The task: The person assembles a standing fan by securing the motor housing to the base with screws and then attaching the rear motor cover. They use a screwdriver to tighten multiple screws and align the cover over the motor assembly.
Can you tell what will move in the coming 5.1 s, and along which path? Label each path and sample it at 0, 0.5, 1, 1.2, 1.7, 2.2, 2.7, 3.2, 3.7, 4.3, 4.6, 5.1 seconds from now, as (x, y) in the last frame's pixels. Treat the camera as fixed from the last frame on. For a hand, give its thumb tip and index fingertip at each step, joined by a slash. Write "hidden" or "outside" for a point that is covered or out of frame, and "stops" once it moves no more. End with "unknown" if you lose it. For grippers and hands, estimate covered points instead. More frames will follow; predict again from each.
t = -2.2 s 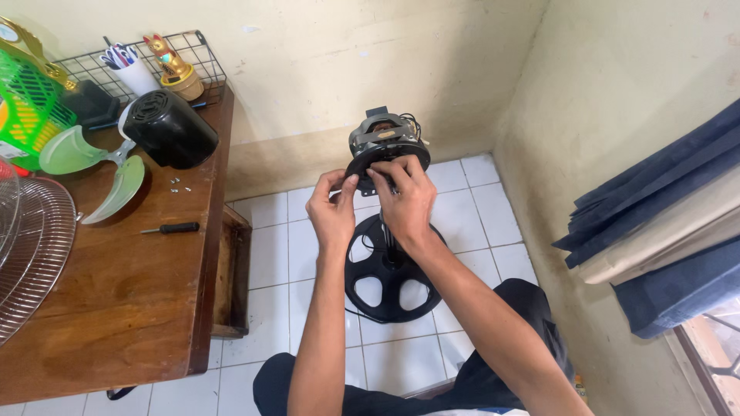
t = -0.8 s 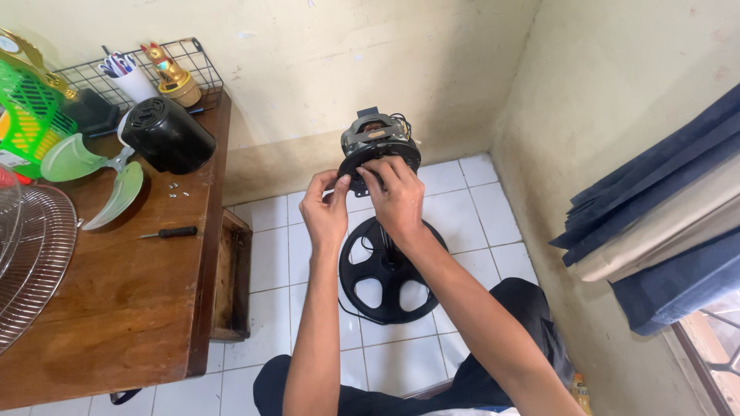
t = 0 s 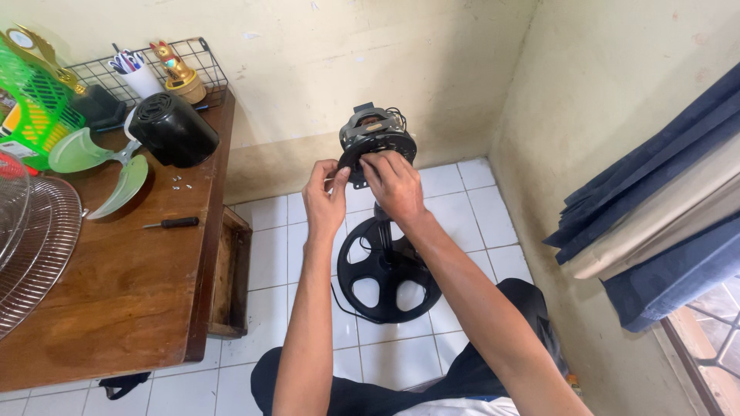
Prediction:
left hand: (347, 167)/(341, 168) (346, 170)/(340, 172) (347, 170)/(340, 172) (347, 171)/(341, 174) (349, 172)/(342, 174) (347, 174)/(341, 175) (345, 174)/(338, 174) (344, 175)/(339, 173) (341, 200)/(329, 188) (290, 255)/(270, 240) (229, 256)/(207, 247) (179, 233)/(157, 231)
right hand: (363, 161)/(367, 157) (362, 166)/(367, 157) (362, 161)/(367, 158) (368, 171)/(362, 158) (362, 163)/(369, 158) (362, 163)/(368, 160) (362, 166)/(364, 161) (364, 169)/(370, 161) (413, 216)/(415, 205) (337, 249)/(333, 229) (279, 254)/(273, 237) (186, 241)/(178, 224)

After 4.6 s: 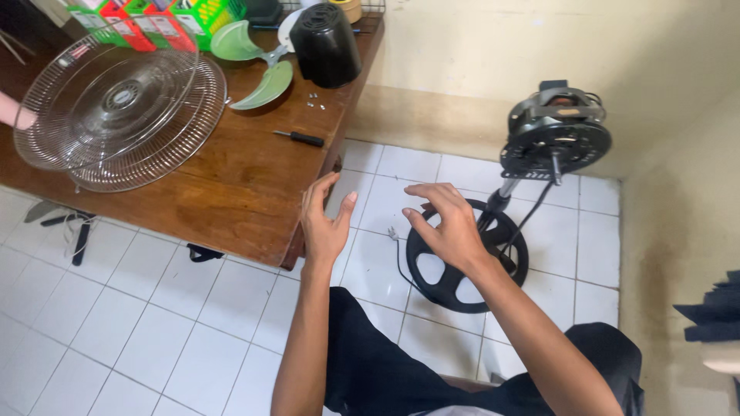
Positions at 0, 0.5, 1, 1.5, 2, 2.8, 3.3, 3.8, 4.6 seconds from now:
black-handled screwdriver: (301, 138) (301, 138) (303, 131) (311, 133) (380, 175) (554, 209) (582, 215) (577, 217) (572, 213)
standing fan with exposed motor head: (556, 133) (556, 133) (556, 133) (556, 133) (556, 133) (550, 142) (546, 145) (544, 153) (542, 154)
left hand: (355, 194)/(337, 176) (308, 152)/(290, 141) (308, 155)/(292, 145) (310, 154)/(294, 147) (293, 157)/(283, 153) (547, 122)/(561, 98) (544, 138)/(553, 122) (536, 140)/(547, 131) (538, 143)/(547, 130)
right hand: (408, 212)/(408, 193) (320, 163)/(318, 144) (310, 145)/(317, 133) (317, 140)/(320, 130) (397, 188)/(395, 179) (564, 253)/(550, 218) (582, 229)/(587, 209) (578, 231)/(585, 210) (580, 228)/(580, 212)

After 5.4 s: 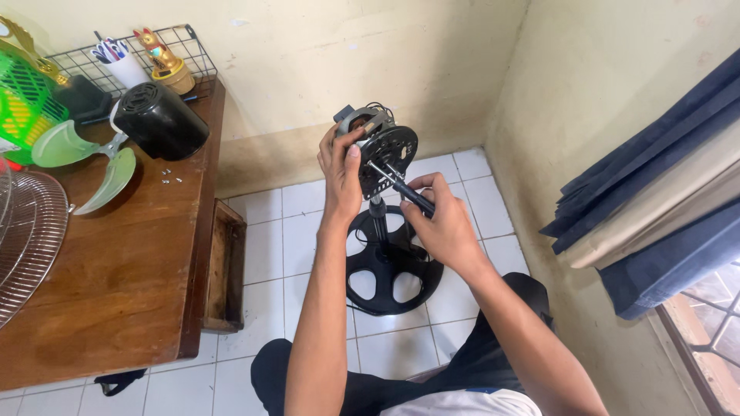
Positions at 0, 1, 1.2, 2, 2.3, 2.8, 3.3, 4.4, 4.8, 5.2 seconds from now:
black-handled screwdriver: (404, 190) (395, 179) (398, 182) (395, 180) (395, 176) (392, 180) stops
left hand: (353, 147)/(361, 129) (361, 155)/(354, 156) (362, 157)/(354, 156) (346, 137)/(357, 130) stops
right hand: (407, 205)/(416, 191) (402, 191)/(410, 185) (402, 199)/(409, 180) (398, 193)/(412, 180) (397, 185)/(415, 185) (392, 192)/(407, 189) (390, 195)/(403, 184) (392, 191)/(405, 184) (388, 196)/(400, 185) (386, 195)/(402, 179)

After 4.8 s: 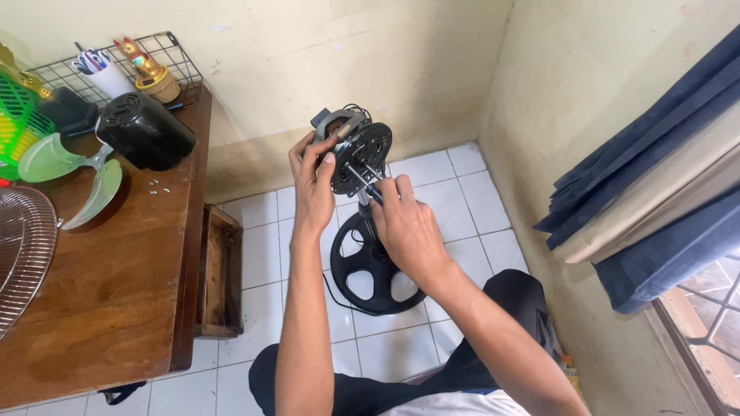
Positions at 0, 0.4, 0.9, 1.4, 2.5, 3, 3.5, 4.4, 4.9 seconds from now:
black-handled screwdriver: (372, 191) (371, 190) (373, 186) (372, 187) (381, 178) (371, 185) (369, 185) (368, 183) (413, 183)
left hand: (329, 156)/(336, 140) (328, 156)/(335, 140) (328, 156)/(335, 140) (327, 156)/(334, 140) (320, 143)/(332, 129) (332, 183)/(325, 177) (327, 177)/(322, 173) (325, 178)/(322, 174) (325, 184)/(296, 164)
right hand: (370, 203)/(382, 192) (369, 202)/(384, 185) (370, 194)/(386, 187) (367, 192)/(380, 184) (367, 180)/(380, 167) (357, 185)/(364, 181) (358, 186)/(365, 182) (359, 187)/(365, 180) (399, 182)/(397, 182)

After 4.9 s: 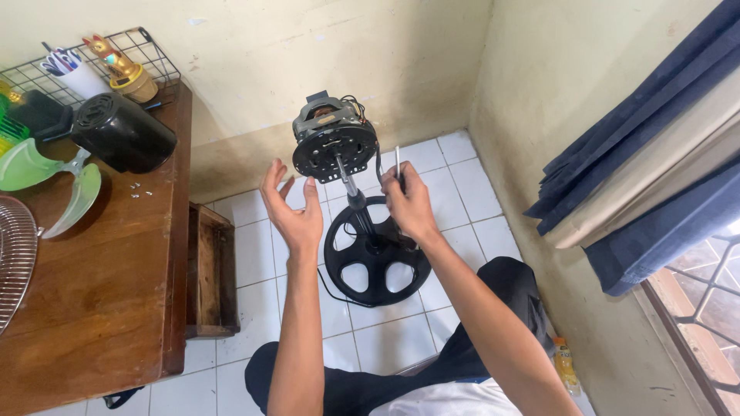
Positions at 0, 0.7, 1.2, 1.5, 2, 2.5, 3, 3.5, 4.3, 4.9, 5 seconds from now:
black-handled screwdriver: (400, 176) (396, 158) (358, 178) (354, 175) (353, 179) (354, 176) (351, 172) (348, 176) stops
left hand: (310, 181)/(278, 161) (333, 162)/(312, 127) (337, 154)/(319, 134) (335, 155)/(319, 134) (336, 153)/(319, 135) (335, 155)/(321, 135) (325, 149)/(311, 146) (327, 141)/(312, 144) stops
right hand: (385, 175)/(384, 176) (379, 159)/(385, 147) (361, 185)/(357, 167) (359, 180)/(353, 162) (358, 180)/(346, 166) (359, 196)/(340, 163) (350, 180)/(353, 166) stops

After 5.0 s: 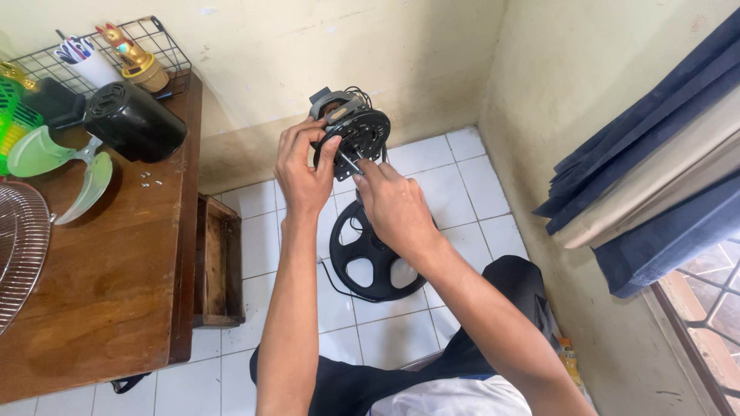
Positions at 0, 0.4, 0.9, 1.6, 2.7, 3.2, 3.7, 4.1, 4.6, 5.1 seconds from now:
black-handled screwdriver: (360, 172) (361, 173) (361, 173) (367, 170) (366, 161) (362, 156) (367, 158) (367, 158) (413, 131) (377, 113)
left hand: (338, 136)/(325, 137) (339, 136)/(324, 137) (339, 136)/(325, 138) (333, 142)/(334, 130) (336, 150)/(337, 133) (322, 130)/(298, 101) (325, 133)/(319, 110) (322, 132)/(315, 108) (312, 125)/(323, 105) (307, 115)/(324, 97)
right hand: (358, 177)/(360, 160) (357, 177)/(363, 159) (359, 182)/(370, 170) (366, 188)/(357, 160) (370, 168)/(362, 150) (374, 178)/(366, 152) (372, 173)/(377, 158) (371, 166)/(374, 161) (390, 139)/(408, 129) (360, 132)/(356, 104)

